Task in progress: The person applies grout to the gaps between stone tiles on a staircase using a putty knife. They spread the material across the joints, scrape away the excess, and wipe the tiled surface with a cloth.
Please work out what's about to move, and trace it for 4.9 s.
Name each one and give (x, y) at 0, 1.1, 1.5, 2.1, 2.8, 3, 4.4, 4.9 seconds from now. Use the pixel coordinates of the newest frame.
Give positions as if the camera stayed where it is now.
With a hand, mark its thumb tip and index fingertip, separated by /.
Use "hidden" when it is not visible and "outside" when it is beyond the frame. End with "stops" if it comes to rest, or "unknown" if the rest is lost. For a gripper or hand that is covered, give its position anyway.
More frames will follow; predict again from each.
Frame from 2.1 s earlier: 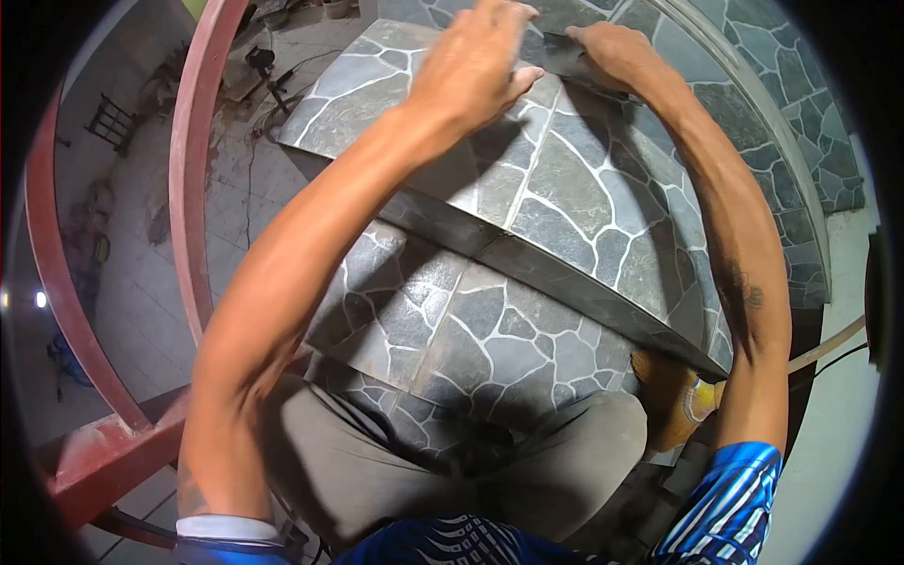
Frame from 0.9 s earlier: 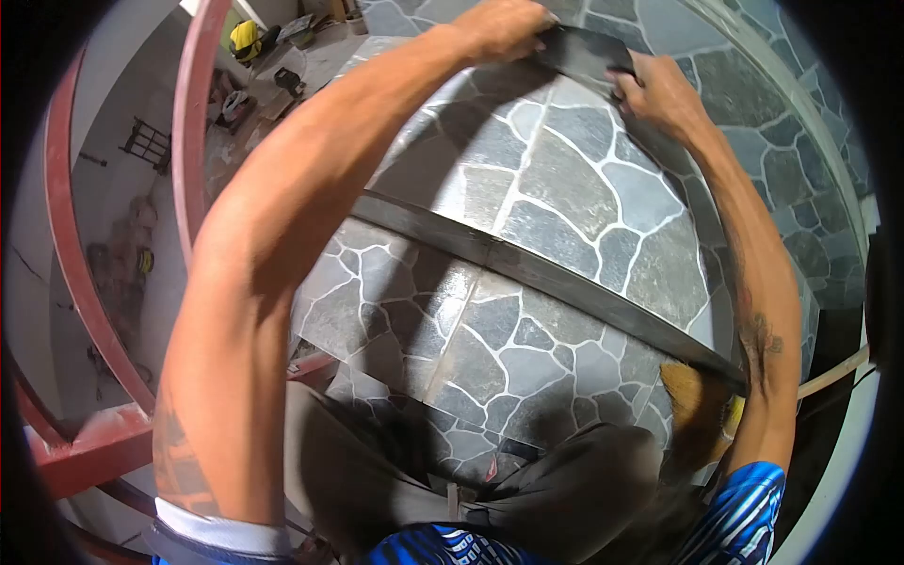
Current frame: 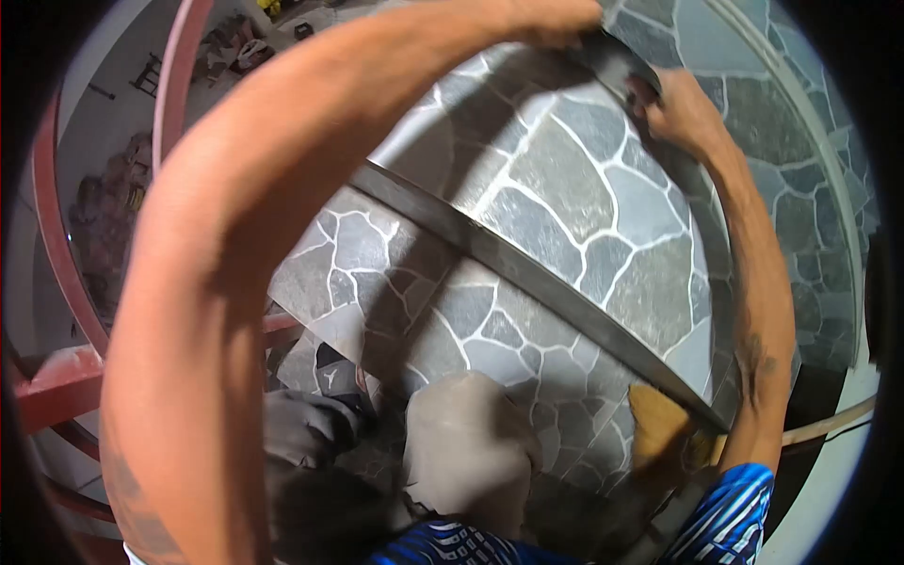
dark flat metal putty scraper: (617, 62) (602, 52) (590, 49) (630, 68) (621, 65) (606, 50) (636, 73) (604, 61)
left hand: (566, 37)/(564, 30) (545, 42)/(540, 33) (533, 40)/(532, 33) (580, 48)/(576, 45) (568, 46)/(567, 45) (555, 38)/(550, 37) (572, 40)/(571, 40) (565, 32)/(558, 30)
right hand: (634, 77)/(639, 75) (637, 91)/(635, 81) (629, 79)/(623, 69) (670, 102)/(665, 93) (656, 98)/(652, 90) (636, 71)/(631, 62) (656, 95)/(656, 92) (633, 94)/(628, 85)

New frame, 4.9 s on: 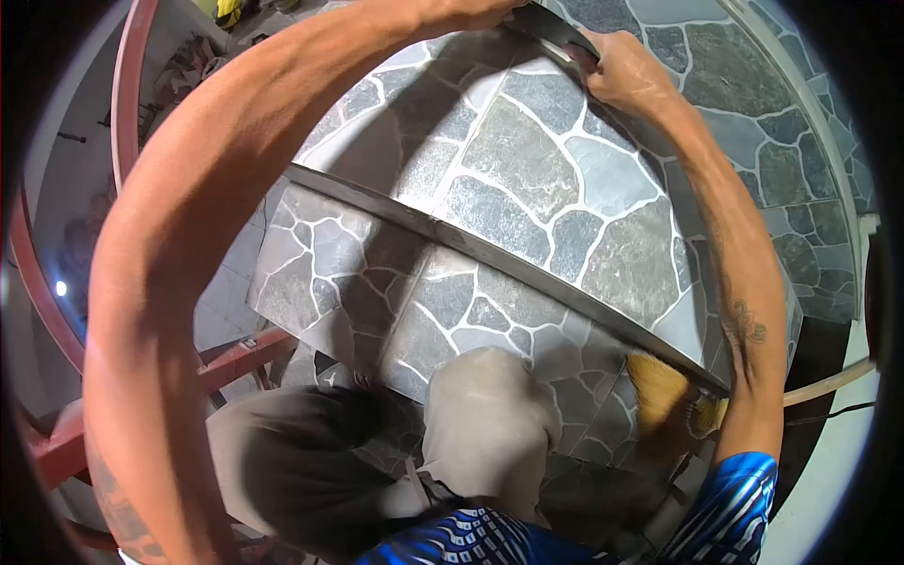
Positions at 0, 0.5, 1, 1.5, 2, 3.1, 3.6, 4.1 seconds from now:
dark flat metal putty scraper: (552, 28) (599, 54) (543, 31) (586, 46) (551, 33) (676, 104) (621, 53) (536, 16)
left hand: (507, 5)/(500, 5) (551, 21)/(540, 18) (499, 7)/(489, 5) (536, 20)/(525, 17) (505, 9)/(495, 9) (441, 13)/(443, 9) (504, 41)/(503, 23) (505, 16)/outside
right hand: (587, 58)/(583, 50) (608, 73)/(607, 64) (563, 58)/(562, 48) (601, 69)/(595, 55) (583, 66)/(577, 54) (671, 130)/(660, 150) (614, 81)/(616, 118) (586, 43)/(583, 44)

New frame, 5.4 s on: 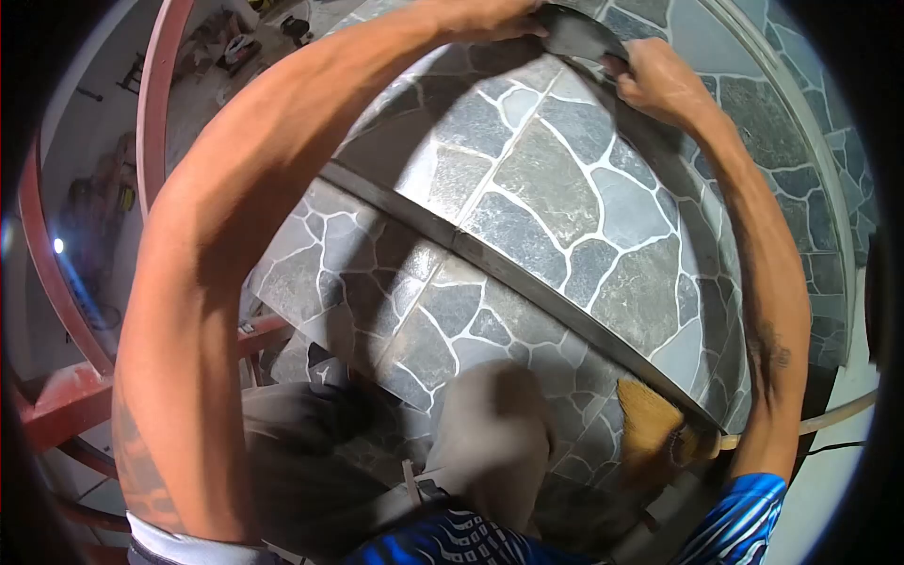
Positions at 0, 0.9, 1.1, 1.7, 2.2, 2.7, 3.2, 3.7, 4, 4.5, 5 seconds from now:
dark flat metal putty scraper: (582, 38) (599, 60) (601, 62) (595, 60) (604, 69) (616, 75) (613, 74) (614, 70) (660, 111) (652, 113) (598, 59)
left hand: (539, 28)/(531, 15) (556, 36)/(546, 21) (550, 36)/(538, 20) (550, 40)/(539, 26) (542, 46)/(534, 34) (555, 46)/(543, 30) (561, 47)/(547, 28) (560, 37)/(546, 21) (565, 78)/(510, 43) (447, 158)/(439, 139) (439, 144)/(430, 119)
right hand: (608, 60)/(630, 63) (614, 95)/(624, 99) (612, 92)/(621, 92) (612, 94)/(617, 89) (611, 95)/(615, 89) (622, 104)/(625, 102) (618, 99)/(630, 104) (624, 95)/(637, 119) (664, 139)/(663, 140) (668, 129)/(668, 122) (609, 66)/(607, 48)

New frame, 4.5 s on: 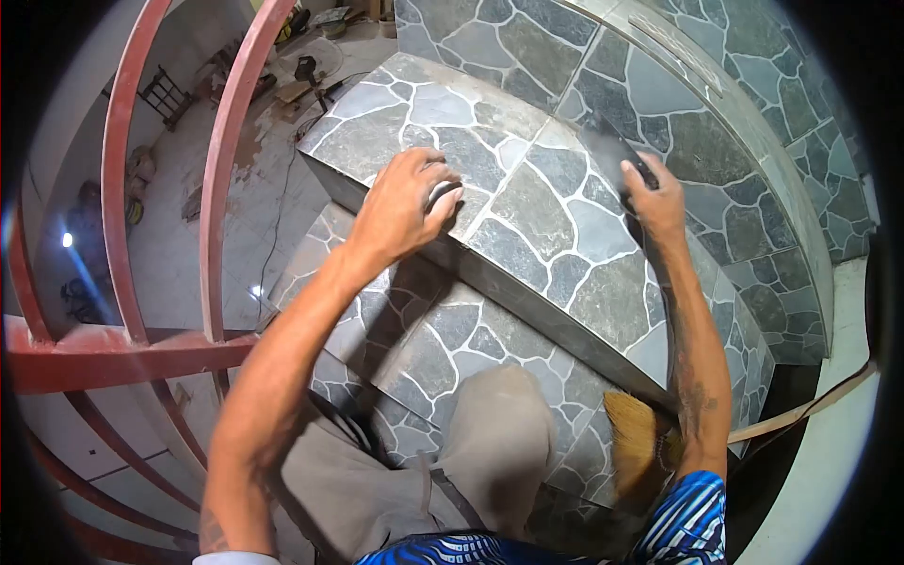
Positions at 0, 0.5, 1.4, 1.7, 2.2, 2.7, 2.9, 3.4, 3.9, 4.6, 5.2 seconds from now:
dark flat metal putty scraper: (616, 153) (574, 112) (567, 117) (571, 118) (562, 123) (571, 121) (553, 109) (568, 116) (561, 119) (570, 121) (565, 113)
left hand: (458, 190)/(452, 176) (451, 180)/(445, 161) (460, 180)/(453, 156) (457, 181)/(450, 155) (463, 178)/(455, 155) stops
right hand: (628, 164)/(630, 159) (581, 118)/(582, 103) (579, 118)/(579, 98) (592, 121)/(587, 105) (583, 123)/(582, 109) (588, 118)/(582, 102) (565, 107)/(560, 88) (577, 113)/(583, 107) (574, 113)/(575, 103) (579, 116)/(584, 107) (576, 111)/(578, 101)

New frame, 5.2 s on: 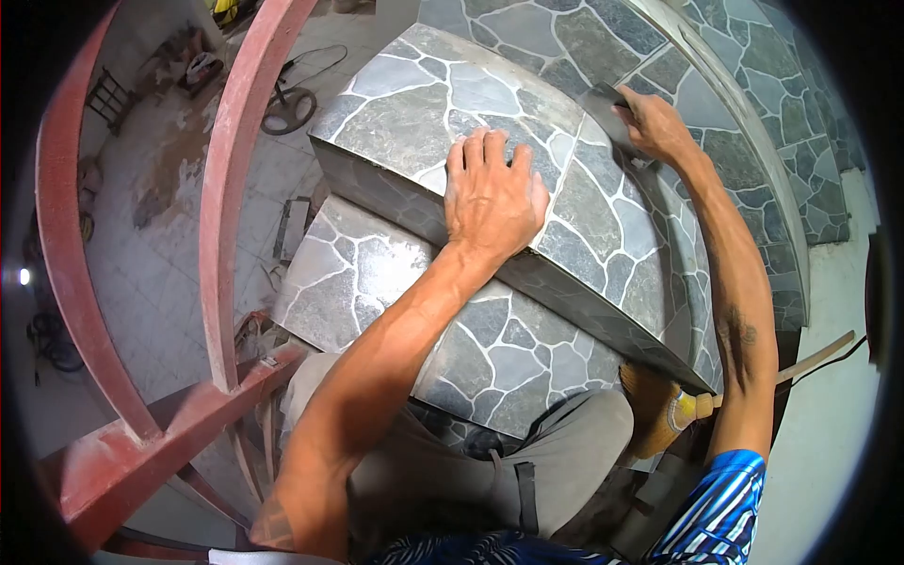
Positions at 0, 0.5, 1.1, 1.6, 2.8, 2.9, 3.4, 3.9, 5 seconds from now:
dark flat metal putty scraper: (606, 110) (611, 113) (607, 117) (601, 107) (599, 106) (606, 108) (604, 108) (610, 115) (537, 69)
left hand: (535, 179)/(525, 155) (534, 178)/(524, 154) (536, 180)/(526, 157) (535, 179)/(523, 154) (537, 181)/(526, 156) (535, 180)/(522, 156) (538, 180)/(525, 157) (536, 180)/(524, 157) (462, 111)/(461, 82)
right hand: (619, 111)/(619, 100) (620, 110)/(621, 94) (619, 118)/(620, 106) (618, 110)/(611, 95) (611, 104)/(608, 86) (613, 106)/(613, 89) (611, 101)/(615, 92) (618, 111)/(620, 99) (549, 84)/(554, 70)

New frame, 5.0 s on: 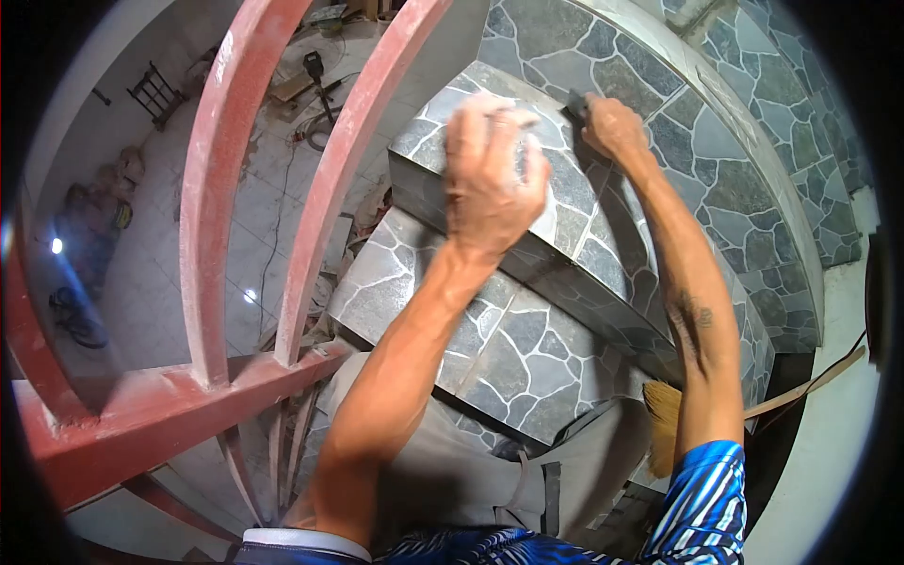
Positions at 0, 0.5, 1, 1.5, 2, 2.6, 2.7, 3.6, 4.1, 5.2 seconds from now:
dark flat metal putty scraper: (578, 109) (565, 92) (539, 74) (522, 55) (583, 136) (507, 78) (575, 132) hidden hidden hidden
left hand: (527, 143)/(529, 121) (396, 95)/(345, 83) (395, 101)/(355, 99) (398, 101)/(355, 97) (397, 100)/(356, 96) (394, 101)/(355, 96) (393, 102)/(354, 95) (393, 104)/(351, 95) stops
right hand: (588, 122)/(592, 110) (573, 98)/(572, 89) (544, 80)/(552, 80) (527, 58)/(526, 56) (593, 136)/(597, 134) (514, 53)/(519, 60) (586, 105)/(592, 119) (419, 103)/(446, 123) (427, 103)/(459, 117) (429, 104)/(459, 120)

